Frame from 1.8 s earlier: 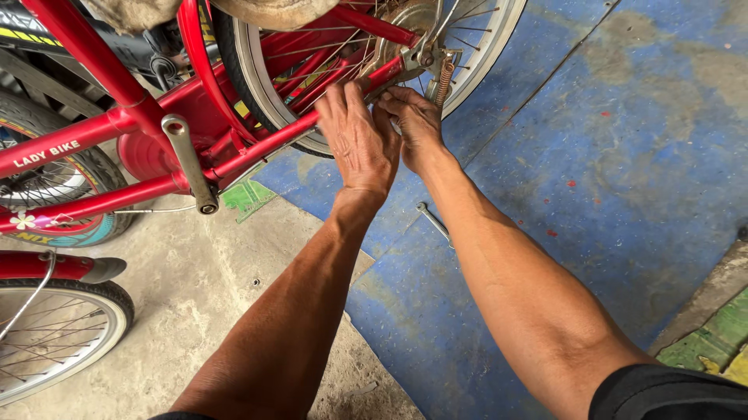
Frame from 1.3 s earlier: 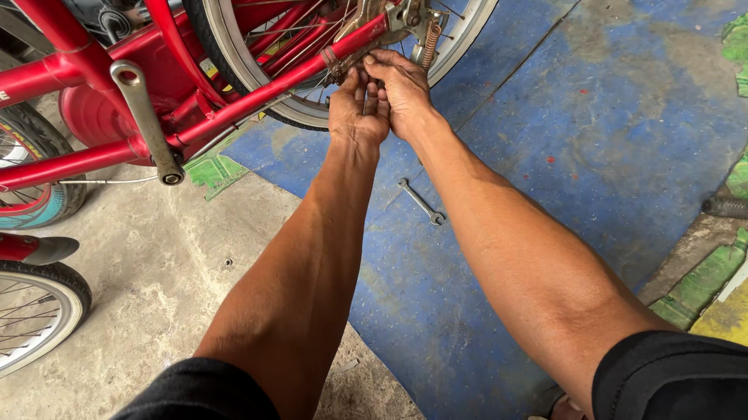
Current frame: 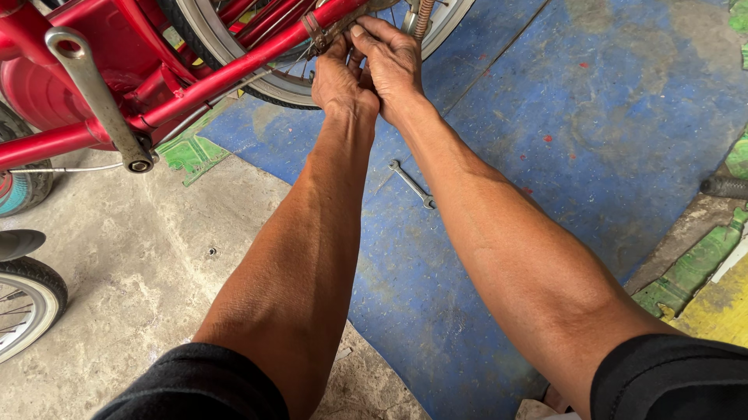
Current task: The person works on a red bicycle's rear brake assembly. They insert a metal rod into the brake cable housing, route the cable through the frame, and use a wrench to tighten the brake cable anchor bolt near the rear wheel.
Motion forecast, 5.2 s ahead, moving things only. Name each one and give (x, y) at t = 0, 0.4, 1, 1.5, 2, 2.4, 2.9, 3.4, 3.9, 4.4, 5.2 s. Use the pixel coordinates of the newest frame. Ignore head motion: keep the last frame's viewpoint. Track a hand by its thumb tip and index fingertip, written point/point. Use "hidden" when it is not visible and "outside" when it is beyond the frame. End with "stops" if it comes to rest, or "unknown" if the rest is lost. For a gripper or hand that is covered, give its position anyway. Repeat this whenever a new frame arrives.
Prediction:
right hand: (357, 32)/(354, 21) (354, 29)/(355, 24) (356, 30)/(352, 25) (358, 27)/(352, 29) (360, 33)/(354, 24) (365, 39)/(355, 30) (350, 34)/(349, 29) (351, 33)/(356, 23) (352, 33)/(351, 23) (351, 32)/(355, 29) (356, 26)/(358, 42)

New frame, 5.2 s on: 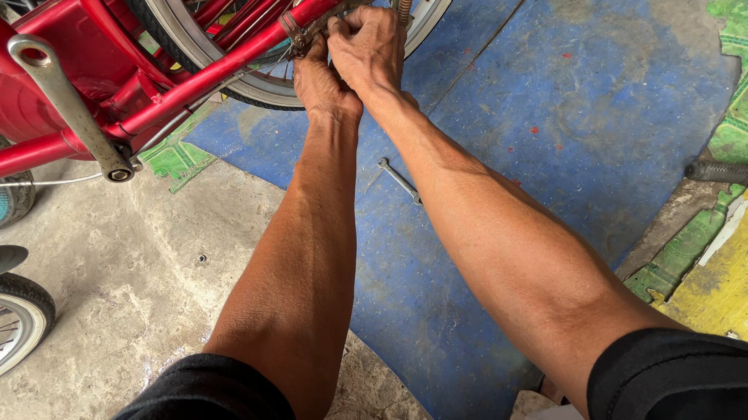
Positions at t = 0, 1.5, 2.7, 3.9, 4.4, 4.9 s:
right hand: (335, 24)/(338, 40) (329, 29)/(336, 33) (322, 25)/(331, 25) (317, 22)/(326, 30) (324, 28)/(331, 32) (316, 26)/(324, 26)

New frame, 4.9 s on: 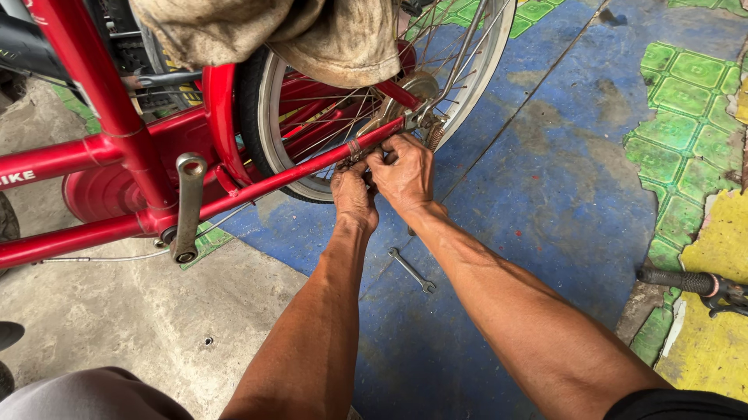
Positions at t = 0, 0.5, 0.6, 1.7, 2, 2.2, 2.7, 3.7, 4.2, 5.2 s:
pliers with orange and black handles: hidden hidden hidden hidden hidden hidden hidden (440, 154) (467, 162) hidden
left hand: (365, 158)/(362, 151) (376, 153)/(364, 151) (377, 151)/(364, 149) (381, 148)/(379, 146) (386, 146)/(382, 145) (386, 147)/(384, 144) (374, 149)/(375, 145) (367, 154)/(375, 148) (368, 150)/(374, 144) (375, 152)/(375, 148)
right hand: (376, 151)/(382, 152) (422, 186)/(434, 192) (460, 202)/(477, 211) outside outside outside outside (437, 160)/(441, 151) (464, 166)/(467, 158) outside

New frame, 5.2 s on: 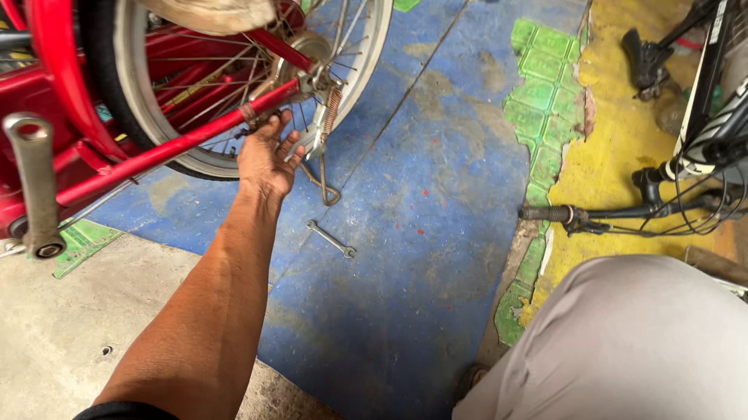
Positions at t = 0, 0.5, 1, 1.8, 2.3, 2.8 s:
small silver open-end wrench: (332, 238) (332, 238) (332, 238) (322, 235) (287, 154) (272, 147)
right hand: (670, 237)/(676, 229) (374, 175)/(374, 167) (300, 120)/(297, 134) (320, 245)/(330, 234) (288, 147)/(283, 149) (277, 130)/(276, 135)

